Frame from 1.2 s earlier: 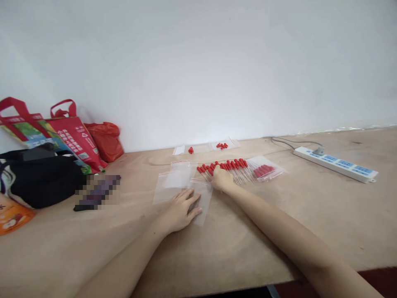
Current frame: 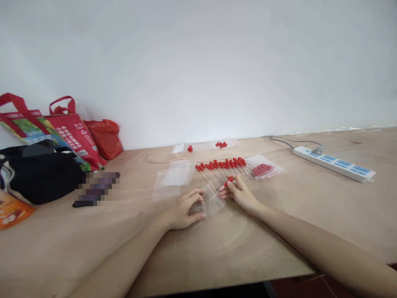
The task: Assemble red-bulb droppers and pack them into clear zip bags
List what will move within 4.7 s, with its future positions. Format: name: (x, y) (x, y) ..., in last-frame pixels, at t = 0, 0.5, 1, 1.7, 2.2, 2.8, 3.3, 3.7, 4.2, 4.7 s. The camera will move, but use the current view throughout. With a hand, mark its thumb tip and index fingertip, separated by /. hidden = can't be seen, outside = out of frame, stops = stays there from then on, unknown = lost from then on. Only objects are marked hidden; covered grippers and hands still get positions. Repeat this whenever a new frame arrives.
red-bulb dropper: (224, 185) (213, 202) (211, 206) (212, 208) (212, 208) hidden hidden hidden hidden hidden
red-bulb dropper: hidden hidden hidden (236, 165) (222, 190) (214, 201) hidden hidden hidden hidden
red-bulb dropper: hidden hidden hidden hidden hidden hidden hidden (231, 164) (220, 188) (210, 201)
left hand: (204, 216)/(202, 209) (204, 217)/(203, 209) (204, 218)/(211, 205) (204, 219)/(212, 205) (204, 219)/(210, 194) (204, 218)/(212, 198) (203, 218)/(202, 209) (203, 219)/(208, 205) (201, 218)/(208, 197) (202, 218)/(209, 200)
right hand: (225, 181)/(227, 179) (221, 204)/(221, 199) (224, 196)/(225, 204) (237, 169)/(238, 156) (226, 181)/(227, 177) (220, 196)/(224, 201) (230, 168)/(231, 163) (230, 166)/(233, 154) (226, 179)/(227, 179) (219, 191)/(222, 197)

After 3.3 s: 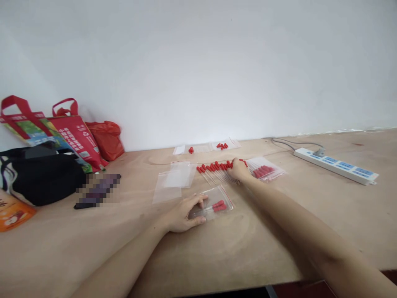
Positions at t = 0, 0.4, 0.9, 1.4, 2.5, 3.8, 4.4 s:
red-bulb dropper: hidden (232, 165) (222, 189) (212, 203) hidden hidden hidden
left hand: (205, 221)/(204, 212) (204, 221)/(209, 207) (203, 220)/(209, 200) (203, 221)/(211, 202) (203, 219)/(212, 204) (203, 220)/(210, 204) (205, 219)/(211, 200)
right hand: (231, 170)/(232, 164) (231, 168)/(234, 156) (228, 181)/(229, 181) (221, 193)/(223, 199) unknown

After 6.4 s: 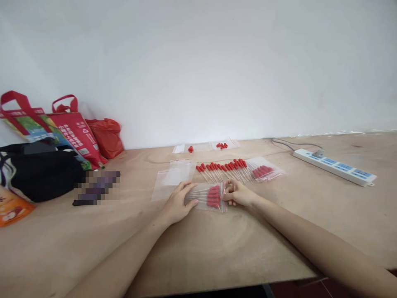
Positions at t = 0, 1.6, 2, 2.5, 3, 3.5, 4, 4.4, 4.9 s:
clear zip bag: (207, 196) (176, 173) stops
clear zip bag: (164, 185) hidden (155, 181) (207, 205) (202, 203) (204, 207) (207, 206) stops
red-bulb dropper: hidden hidden hidden hidden hidden hidden hidden (232, 167) (238, 181)
right hand: (220, 200)/(223, 188) (182, 197)/(183, 188) (216, 209)/(214, 204) (218, 188)/(217, 191) (218, 203)/(220, 188) (222, 191)/(223, 186) (218, 174)/(218, 170) (230, 172)/(233, 159) (233, 181)/(242, 169)

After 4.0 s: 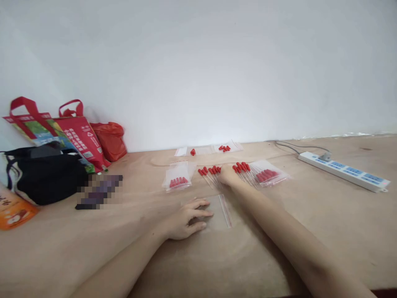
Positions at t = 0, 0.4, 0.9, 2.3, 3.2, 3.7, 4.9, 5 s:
clear zip bag: (210, 213) (211, 212) (211, 212) (210, 210) (216, 209) (215, 211) (217, 208) (217, 206)
red-bulb dropper: hidden (235, 171) (242, 186) (225, 205) (216, 213) stops
left hand: (204, 226)/(213, 216) (208, 224)/(218, 215) (209, 223)/(218, 214) (209, 222)/(217, 204) (208, 224)/(214, 210) (205, 224)/(200, 218) (207, 223)/(200, 217) (207, 223)/(202, 213)
right hand: (221, 178)/(221, 174) (233, 177)/(237, 162) (237, 186)/(245, 173) (232, 208)/(232, 204) (229, 195)/(228, 197) (228, 177)/(225, 173) (237, 185)/(243, 184) (234, 189)/(238, 188)

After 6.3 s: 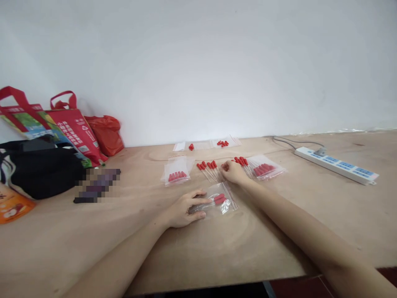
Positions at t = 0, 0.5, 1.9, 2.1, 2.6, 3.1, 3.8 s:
red-bulb dropper: hidden (229, 160) (217, 195) hidden hidden hidden hidden
right hand: (224, 172)/(223, 169) (226, 168)/(229, 153) (225, 194)/(227, 193) (224, 196)/(227, 195) (227, 186)/(227, 188) (213, 167)/(217, 162) (235, 175)/(241, 171)

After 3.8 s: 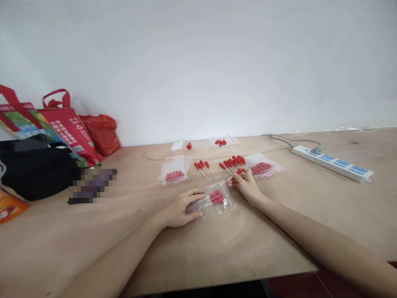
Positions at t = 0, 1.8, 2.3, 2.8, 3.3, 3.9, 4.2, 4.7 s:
clear zip bag: (212, 199) (212, 198) (212, 200) (212, 199) (211, 199) (211, 199) (212, 200) (209, 184)
red-bulb dropper: (233, 176) (208, 194) (208, 194) (208, 195) hidden hidden hidden hidden
red-bulb dropper: hidden (235, 171) (233, 178) (230, 183) (216, 196) hidden hidden hidden
left hand: (202, 215)/(208, 197) (201, 215)/(209, 200) (201, 215)/(209, 202) (201, 215)/(209, 200) (201, 215)/(210, 198) (202, 214)/(209, 197) (203, 215)/(210, 197) (193, 187)/(185, 173)
right hand: (233, 174)/(239, 170) (235, 167)/(237, 156) (232, 176)/(239, 169) (232, 179)/(237, 173) (223, 190)/(225, 190) (222, 191)/(227, 181) (217, 195)/(220, 194) (221, 178)/(224, 184)

